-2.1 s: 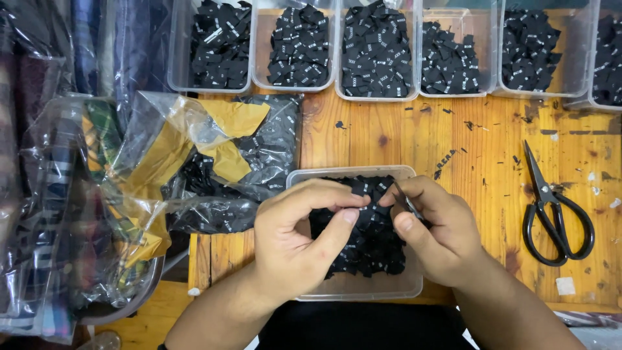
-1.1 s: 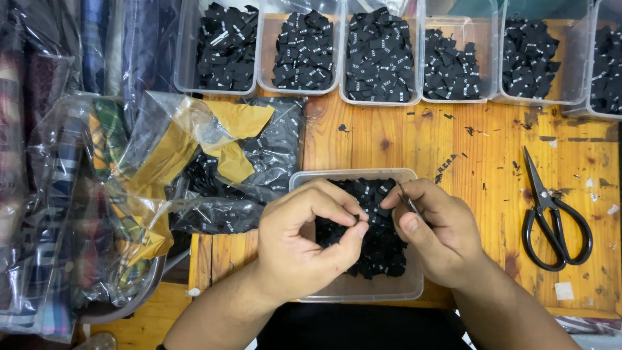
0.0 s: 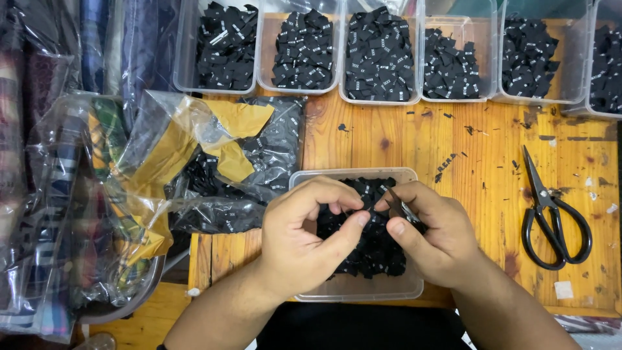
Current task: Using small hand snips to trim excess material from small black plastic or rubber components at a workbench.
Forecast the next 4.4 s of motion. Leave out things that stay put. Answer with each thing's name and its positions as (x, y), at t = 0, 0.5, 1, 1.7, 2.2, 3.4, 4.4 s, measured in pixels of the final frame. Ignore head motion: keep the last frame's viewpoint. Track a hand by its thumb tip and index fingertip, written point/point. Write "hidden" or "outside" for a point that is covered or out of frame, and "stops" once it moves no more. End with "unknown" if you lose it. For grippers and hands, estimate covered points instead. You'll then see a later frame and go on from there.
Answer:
small black thread snips: (405, 211) (404, 211) (405, 212) (403, 211) (405, 212) (416, 215) outside
left hand: (366, 212)/(358, 205) (368, 213)/(359, 202) (367, 213)/(361, 204) (368, 212)/(363, 201) (368, 208)/(370, 199) (374, 221)/(364, 194) (292, 167)/(290, 166)
right hand: (393, 221)/(381, 206) (392, 221)/(381, 207) (392, 223)/(380, 206) (392, 221)/(380, 207) (393, 222)/(380, 207) (390, 225)/(384, 204) outside

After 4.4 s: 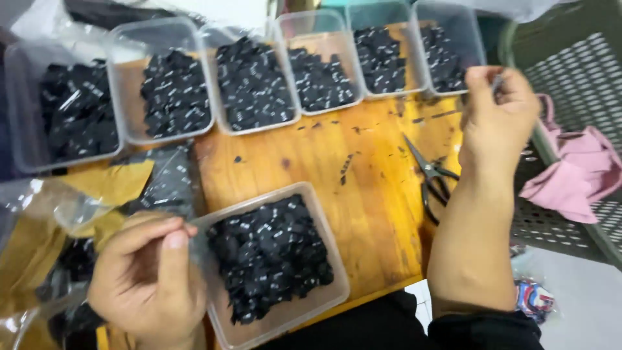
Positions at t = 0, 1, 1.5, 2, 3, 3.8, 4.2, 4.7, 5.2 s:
small black thread snips: (497, 85) (408, 134) (366, 158) (363, 168) (335, 238) (347, 223) (346, 220) (348, 219) (333, 246)
left hand: (174, 225)/(174, 223) (203, 227)/(214, 215) (236, 292)/(260, 280) (225, 299)/(235, 311) (299, 274)/(293, 248) (239, 286)/(247, 298) (234, 293)/(240, 304) (248, 275)/(253, 294) (283, 275)/(277, 282)
right hand: (475, 66)/(475, 82) (446, 126)/(445, 123) (342, 151)/(333, 139) (334, 164)/(327, 147) (304, 256)/(301, 249) (313, 228)/(304, 210) (314, 223)/(304, 208) (316, 222)/(307, 209) (306, 273)/(298, 257)

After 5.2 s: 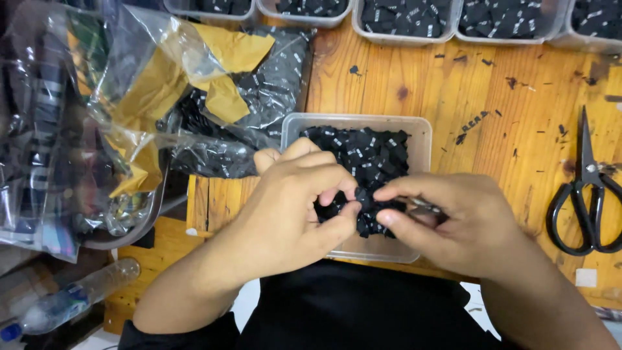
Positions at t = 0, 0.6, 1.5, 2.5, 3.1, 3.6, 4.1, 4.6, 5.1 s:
small black thread snips: (424, 205) (424, 202) (443, 188) (414, 197) (420, 198) (416, 201) (434, 191) stops
small black label: (365, 199) (386, 199) (376, 189) (377, 187) (380, 190) (382, 193) (384, 183) (370, 198) (374, 185)
left hand: (357, 209)/(348, 212) (393, 224)/(401, 165) (377, 195)/(370, 191) (374, 191)/(379, 180) (378, 196)/(380, 185) (380, 199)/(385, 185) (378, 196)/(381, 165) (358, 183)/(389, 185) (363, 194)/(374, 183)
right hand: (380, 218)/(379, 198) (391, 214)/(394, 212) (454, 199)/(403, 177) (404, 210)/(388, 196) (414, 209)/(397, 193) (406, 213)/(392, 198) (423, 200)/(402, 187) stops

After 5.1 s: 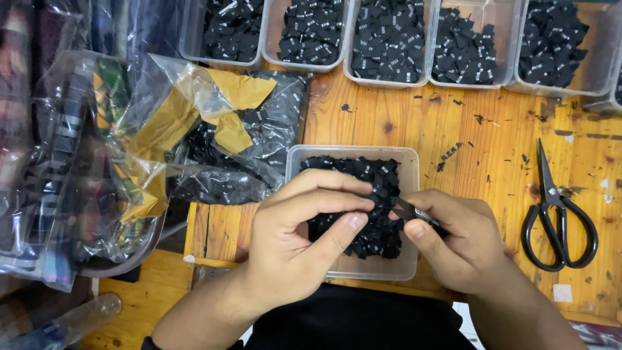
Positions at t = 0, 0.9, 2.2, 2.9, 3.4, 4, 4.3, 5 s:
small black thread snips: (418, 215) (409, 223) (411, 223) (412, 228) (417, 227) (413, 227) stops
small black label: (370, 206) (373, 217) (381, 220) (383, 220) (387, 222) (385, 223) stops
left hand: (362, 213)/(371, 204) (367, 217)/(367, 220) (375, 219)/(375, 222) (381, 221)/(382, 224) (382, 222)/(383, 225) (386, 223)/(382, 226) (386, 225)/(382, 228) (383, 230)/(378, 231)
right hand: (411, 223)/(395, 212) (401, 233)/(387, 217) (406, 231)/(388, 221) (405, 238)/(390, 230) (410, 237)/(392, 225) (405, 238)/(390, 227) (407, 238)/(394, 228) (403, 241)/(393, 233)

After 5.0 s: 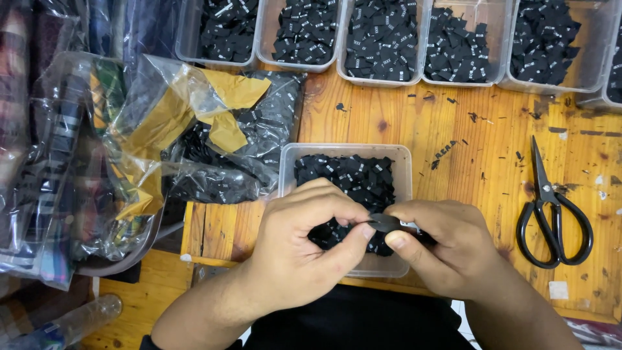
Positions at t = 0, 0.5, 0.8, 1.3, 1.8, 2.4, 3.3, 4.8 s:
left hand: (371, 224)/(366, 225) (373, 221)/(368, 225) (373, 224)/(369, 225) (373, 224)/(369, 227) (377, 227)/(370, 231) (358, 218)/(360, 227) (373, 219)/(371, 222) (366, 220)/(362, 224)
right hand: (392, 236)/(383, 229) (391, 237)/(384, 228) (394, 235)/(380, 224) (390, 237)/(378, 227) (397, 235)/(384, 228) (398, 228)/(381, 215) (391, 233)/(379, 226) (394, 234)/(383, 219)

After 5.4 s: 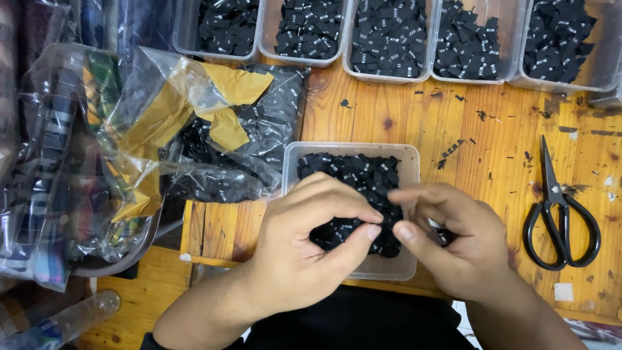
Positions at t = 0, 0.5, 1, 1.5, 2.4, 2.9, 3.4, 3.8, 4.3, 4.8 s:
small black thread snips: (436, 229) (431, 219) (416, 224) (437, 214) (441, 216) (457, 210) (446, 199) outside outside outside
small black label: (382, 223) (403, 247) (410, 241) (409, 237) (401, 222) (404, 219) (410, 196) (603, 96) outside (599, 112)
left hand: (378, 223)/(379, 219) (393, 243)/(402, 240) (391, 241)/(411, 253) (396, 254)/(411, 260) (392, 237)/(385, 224) (382, 233)/(381, 221) (386, 251)/(379, 228) (362, 264)/(367, 229) (335, 241)/(343, 212) (339, 230)/(347, 208)
right hand: (399, 227)/(392, 199) (406, 235)/(401, 248) (418, 242)/(404, 256) (416, 238)/(414, 242) (413, 225)/(391, 213) (419, 217)/(407, 216) (410, 203)/(410, 200) (618, 100)/(619, 112) outside (610, 117)/outside

